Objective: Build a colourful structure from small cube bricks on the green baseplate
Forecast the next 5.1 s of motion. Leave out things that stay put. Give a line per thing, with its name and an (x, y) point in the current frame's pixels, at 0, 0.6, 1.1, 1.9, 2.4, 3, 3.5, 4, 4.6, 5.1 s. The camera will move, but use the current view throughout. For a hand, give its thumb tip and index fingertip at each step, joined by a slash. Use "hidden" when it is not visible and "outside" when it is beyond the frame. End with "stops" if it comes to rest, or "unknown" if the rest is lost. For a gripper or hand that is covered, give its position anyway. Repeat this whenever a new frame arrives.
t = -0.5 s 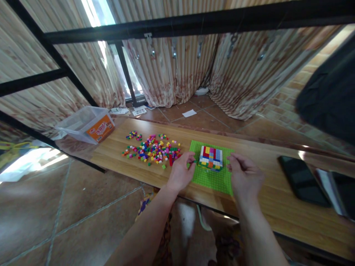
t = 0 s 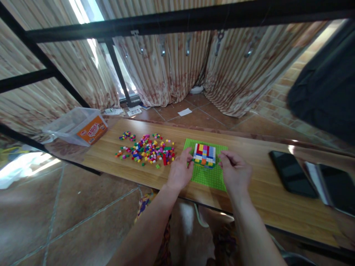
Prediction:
long red brick: hidden hidden hidden hidden hidden hidden hidden (172, 154) (204, 148) (200, 151)
left hand: (190, 163)/(192, 150) (190, 162)/(192, 148) (194, 156)/(192, 149) (192, 153)/(195, 153) (195, 159)/(197, 158) (179, 139)/(184, 144) (140, 131)/(141, 130) (163, 136)/(166, 135) (192, 144)/(197, 143) (196, 147)/(201, 145)
right hand: (221, 155)/(219, 153) (220, 155)/(217, 153) (215, 157)/(213, 157) (216, 156)/(213, 157) (215, 159)/(213, 158) (211, 147)/(213, 146) (164, 159)/(169, 160) (167, 153)/(168, 153) (207, 148)/(203, 147) (202, 150)/(198, 149)

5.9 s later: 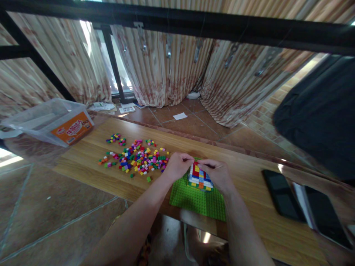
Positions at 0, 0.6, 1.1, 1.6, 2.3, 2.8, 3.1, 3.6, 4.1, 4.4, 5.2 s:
small red brick: hidden hidden hidden hidden hidden hidden hidden hidden (177, 152) (194, 157) (214, 162)
left hand: (192, 162)/(196, 163) (192, 161)/(196, 164) (194, 160)/(192, 170) (194, 161)/(195, 166) (164, 151)/(167, 149) (138, 147)/(140, 147) (143, 151)/(144, 150) (143, 151)/(147, 151) (177, 155)/(179, 147) (194, 161)/(195, 152) (185, 159)/(188, 155)
right hand: (198, 165)/(196, 163) (206, 161)/(202, 158) (203, 163)/(200, 164) (203, 165)/(201, 166) (217, 159)/(214, 162) (214, 158)/(212, 161) (212, 158)/(210, 161) (212, 158)/(209, 161) (205, 154)/(201, 153) (197, 159)/(195, 157) (216, 162)/(213, 161)

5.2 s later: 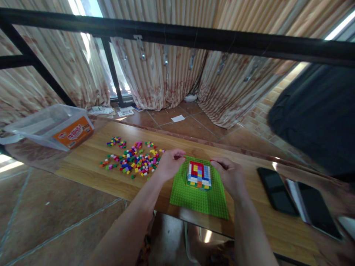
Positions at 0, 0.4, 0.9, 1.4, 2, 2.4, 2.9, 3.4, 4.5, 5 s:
small red brick: (211, 161) (205, 164) (202, 166) stops
small red brick: (184, 157) hidden hidden hidden hidden hidden hidden (182, 163) (196, 162) (207, 157)
small lilac brick: hidden hidden hidden hidden hidden hidden hidden (181, 166) (193, 162) hidden
left hand: (183, 159)/(186, 156) (179, 162)/(184, 159) (182, 166)/(189, 164) (185, 169)/(190, 171) (184, 169)/(189, 168) (184, 169)/(189, 168) (184, 169)/(190, 170) (181, 166)/(186, 163) (195, 165)/(194, 157) (180, 162)/(185, 159)
right hand: (213, 161)/(211, 161) (206, 165)/(203, 166) (204, 166)/(202, 167) (204, 166)/(202, 166) (210, 163)/(207, 161) (203, 162)/(200, 166) (202, 162)/(201, 166) (209, 159)/(203, 163) (198, 162)/(196, 162) (210, 159)/(208, 155)

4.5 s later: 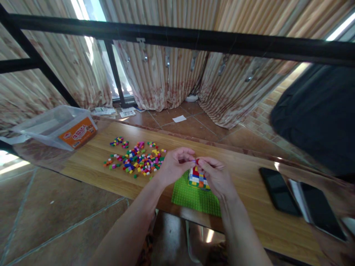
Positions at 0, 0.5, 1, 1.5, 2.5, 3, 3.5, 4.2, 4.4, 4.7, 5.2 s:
small red brick: (197, 161) (209, 157) (210, 165) stops
small lilac brick: (195, 162) hidden hidden hidden (174, 164) stops
pink brick: hidden hidden hidden hidden hidden hidden hidden (178, 158) (188, 161) (197, 160) (199, 161)
left hand: (197, 165)/(196, 156) (181, 162)/(186, 159) (169, 163)/(175, 159) (184, 163)/(188, 160) (186, 174)/(194, 169) (194, 176)/(200, 172) (155, 164)/(159, 157) (178, 164)/(180, 161) (189, 167)/(192, 163) (166, 160)/(168, 153) (164, 161)/(164, 160)
right hand: (199, 161)/(198, 161) (211, 159)/(210, 155) (213, 166)/(208, 165) (212, 167)/(207, 166) (212, 165)/(211, 171) (212, 165)/(213, 168) (218, 158)/(217, 159) (199, 158)/(197, 156) (186, 164)/(185, 159) (196, 160)/(197, 157) (198, 160)/(201, 157)

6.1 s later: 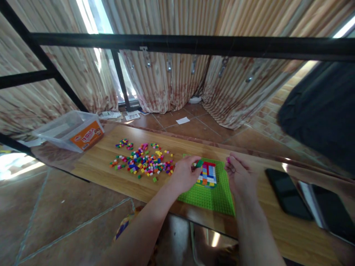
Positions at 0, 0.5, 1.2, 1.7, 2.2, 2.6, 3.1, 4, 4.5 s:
pink brick: (229, 160) (226, 161) (225, 159) (221, 161) (216, 164) (210, 167) (212, 165) (211, 164) (172, 172)
dark green brick: (200, 163) (206, 167) stops
left hand: (200, 169)/(202, 161) (209, 173)/(204, 166) (206, 173)/(207, 163) (205, 171)/(208, 170) (205, 171)/(205, 172) (204, 171)/(207, 170) (203, 172)/(207, 167) (188, 164)/(190, 162) (152, 154)/(157, 150)
right hand: (229, 157)/(231, 156) (227, 157)/(227, 156) (224, 158)/(226, 157) (219, 161)/(219, 159) (217, 165)/(214, 162) (213, 166)/(209, 168) (218, 163)/(218, 160) (214, 165)/(214, 165) (174, 171)/(170, 173)

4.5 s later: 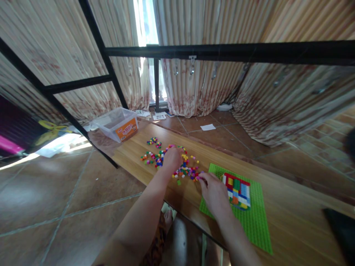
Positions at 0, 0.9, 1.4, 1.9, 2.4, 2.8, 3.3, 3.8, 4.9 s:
small yellow brick: hidden (213, 167) (225, 174) (244, 171) (253, 178) (249, 179) (242, 182) stops
left hand: (178, 155)/(183, 152) (216, 170)/(221, 169) (224, 176)/(225, 174) (200, 165)/(205, 167) (191, 161)/(193, 165) (191, 160)/(193, 165) (190, 160)/(192, 165) (190, 161)/(193, 166) (181, 159)/(185, 161)
right hand: (201, 178)/(196, 178) (219, 168)/(219, 164) (227, 173)/(226, 171) (243, 174)/(245, 169) (255, 179)/(256, 177) (251, 181)/(249, 180) (242, 181)/(243, 180) (241, 181)/(243, 176) (262, 179)/(265, 178)

